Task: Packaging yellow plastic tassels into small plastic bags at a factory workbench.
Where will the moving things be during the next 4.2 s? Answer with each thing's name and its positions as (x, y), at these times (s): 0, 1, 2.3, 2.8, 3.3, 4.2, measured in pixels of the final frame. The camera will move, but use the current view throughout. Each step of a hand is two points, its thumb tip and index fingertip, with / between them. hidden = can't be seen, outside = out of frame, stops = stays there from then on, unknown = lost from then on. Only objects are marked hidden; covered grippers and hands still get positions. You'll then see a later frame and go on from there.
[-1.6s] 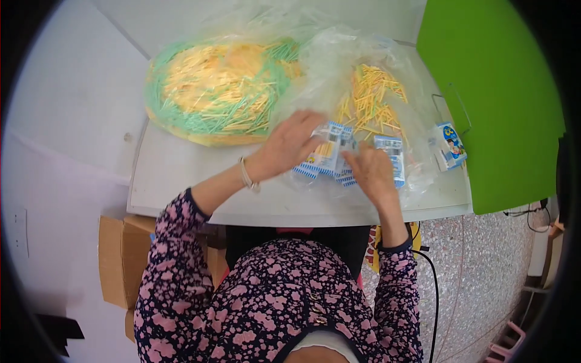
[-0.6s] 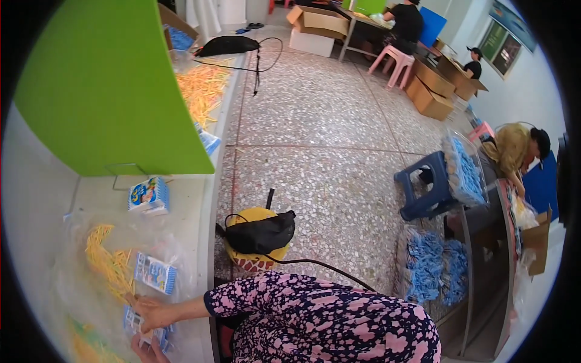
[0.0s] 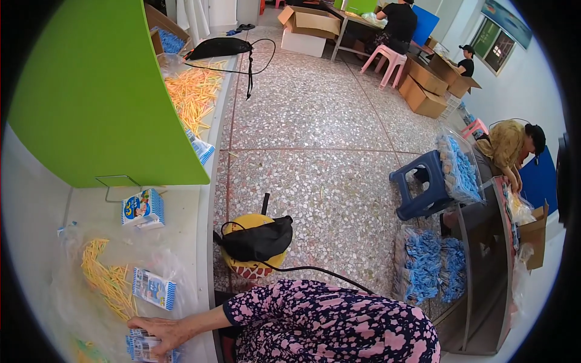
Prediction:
stack of filled blue-and-white packets: (150, 347) (150, 337) outside hidden outside hidden
left hand: (161, 353)/(142, 349) (170, 341)/(141, 338) outside unknown
right hand: (163, 355)/(129, 324) (165, 350)/(141, 326) (174, 331)/(141, 312) (165, 319)/(139, 305) (159, 305)/(134, 293) (148, 246)/(148, 232)

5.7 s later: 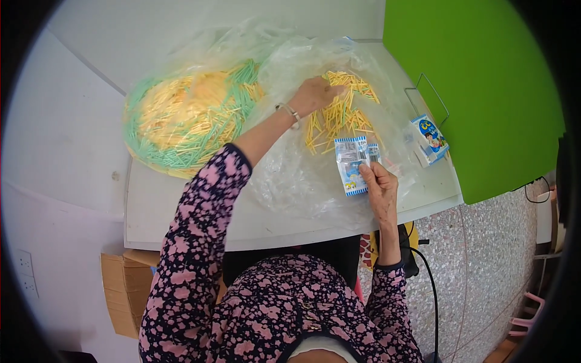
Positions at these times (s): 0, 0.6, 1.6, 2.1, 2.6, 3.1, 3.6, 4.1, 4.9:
small blue-and-white plastic packet: (353, 165) (348, 168) (369, 152) (370, 153) (369, 109) (354, 107) (354, 95) (359, 114) (354, 142)
bunch of yellow plastic tassels: hidden hidden hidden (328, 96) (323, 84) (328, 103) (316, 90) (316, 91) (333, 95)
left hand: (342, 99)/(325, 102) (332, 107)/(328, 103) (333, 105)/(327, 103) (323, 101)/(319, 100) (331, 83)/(333, 89) (340, 103)/(339, 99) (322, 91)/(328, 92) (323, 92)/(326, 96) (338, 82)/(356, 95)
right hand: (362, 166)/(360, 177) (357, 169)/(360, 179) (378, 157)/(370, 166) (374, 156)/(368, 165) (366, 118)/(357, 115) (354, 110)/(342, 101) (356, 100)/(352, 96) (365, 118)/(360, 119) (362, 143)/(355, 147)

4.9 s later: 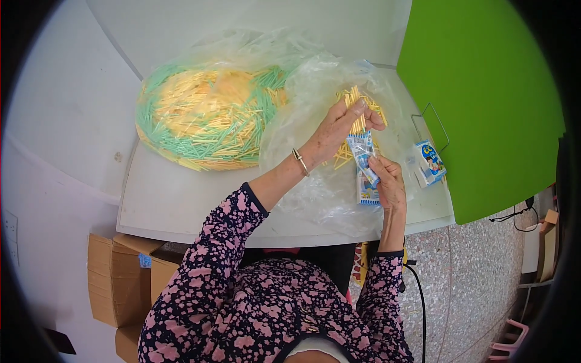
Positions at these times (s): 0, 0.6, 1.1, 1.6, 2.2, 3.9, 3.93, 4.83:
small blue-and-white plastic packet: (364, 157) (366, 161) (362, 159) (360, 160) (319, 171) (304, 181) stops
small blue-and-white plastic packet: hidden hidden hidden hidden (370, 181) (370, 179) (370, 178) (358, 181)
bunch of yellow plastic tassels: (355, 111) (361, 125) (363, 162) (361, 165) (318, 174) (304, 183) stops
left hand: (361, 100)/(374, 114) (370, 124)/(378, 127) (369, 146)/(378, 136) (370, 154)/(377, 142) (329, 164)/(331, 152) (372, 167)/(367, 162) (372, 167)/(368, 162) (355, 107)/(348, 98)
right hand: (371, 159)/(364, 161) (372, 162)/(364, 162) (373, 159)/(364, 154) (361, 166)/(356, 165) (378, 174)/(380, 172) (375, 175)/(374, 185) (375, 176)/(374, 186) (368, 180)/(372, 194)

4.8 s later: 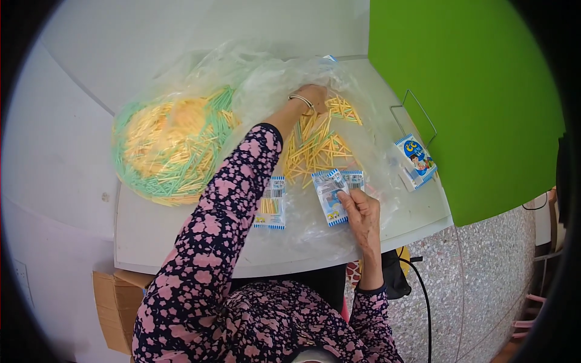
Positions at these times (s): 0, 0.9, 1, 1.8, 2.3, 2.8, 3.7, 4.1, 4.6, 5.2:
small blue-and-white plastic packet: (331, 196) (330, 196) (333, 196) (355, 128) (349, 124) (349, 127) (332, 169) (334, 175) (328, 163) (327, 149)
bunch of yellow plastic tassels: hidden hidden hidden (324, 140) (314, 134) (298, 114) (302, 119) (308, 130) (316, 140) (326, 157)
left hand: (325, 108)/(318, 99) (313, 105)/(312, 101) (317, 107)/(317, 100) (328, 118)/(332, 119) (325, 132)/(327, 123) (309, 113)/(318, 117) (304, 103)/(321, 119) (311, 116)/(335, 129) (307, 114)/(322, 118) (325, 139)/(331, 123)
right hand: (342, 194)/(349, 208) (339, 195)/(349, 204) (343, 195)/(352, 205) (353, 132)/(342, 125) (348, 131)/(339, 124) (354, 132)/(352, 125) (339, 168)/(329, 170) (341, 175)/(331, 175) (335, 165)/(327, 168) (329, 157)/(322, 150)

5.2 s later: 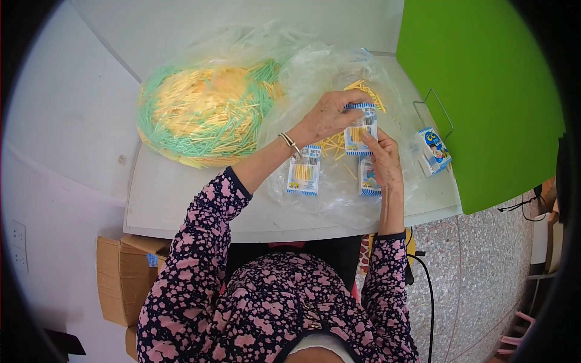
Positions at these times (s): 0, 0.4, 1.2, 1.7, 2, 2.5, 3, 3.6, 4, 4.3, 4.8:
small blue-and-white plastic packet: (360, 129) (364, 130) (374, 143) (365, 151) (301, 161) stops
small blue-and-white plastic packet: hidden hidden hidden hidden (372, 171) (371, 169) (373, 171) (360, 179) (359, 187) stops
bunch of yellow plastic tassels: (360, 134) (364, 135) (374, 148) (365, 155) (300, 166) hidden hidden (303, 164) stops
left hand: (364, 117)/(369, 105) (365, 124)/(366, 111) (367, 136)/(369, 121) (364, 144)/(367, 130) (310, 156)/(310, 138) (377, 159)/(373, 142) (372, 157)/(367, 152) (354, 119)/(347, 119) (356, 137)/(351, 122) (362, 143)/(365, 125) (340, 142)/(352, 130)
right hand: (364, 134)/(357, 129) (363, 140)/(358, 137) (365, 152)/(363, 149) (360, 161)/(360, 157) (381, 169)/(394, 169) (382, 167)/(389, 165) (378, 168)/(376, 170) (365, 181)/(368, 189) (365, 186)/(378, 196) (366, 183)/(376, 194) (369, 184)/(374, 194)

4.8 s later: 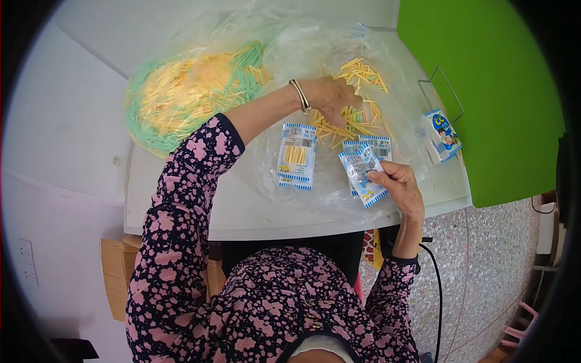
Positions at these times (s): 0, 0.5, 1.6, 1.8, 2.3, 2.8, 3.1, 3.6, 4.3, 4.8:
small blue-and-white plastic packet: (363, 175) (362, 177) (362, 179) (363, 179) (364, 179) (365, 175) (392, 127) (382, 104) (380, 94) (369, 121)
bunch of yellow and green plastic tassels: hidden hidden hidden hidden hidden (366, 88) (352, 89) (350, 99) (334, 83) (327, 60)
left hand: (338, 127)/(351, 112) (337, 129)/(358, 107) (333, 122)/(351, 115) (336, 120)/(350, 113) (341, 126)/(352, 117) (352, 107)/(349, 101) (363, 85)/(366, 93) (362, 99)/(364, 91) (340, 78)/(346, 79) (328, 47)/(338, 51)
right hand: (370, 174)/(376, 184) (370, 177)/(370, 182) (369, 178)/(372, 186) (369, 177)/(372, 186) (370, 178)/(370, 183) (371, 175)/(369, 178) (394, 132)/(388, 126) (380, 105)/(373, 97) (384, 96)/(380, 89) (373, 124)/(365, 124)

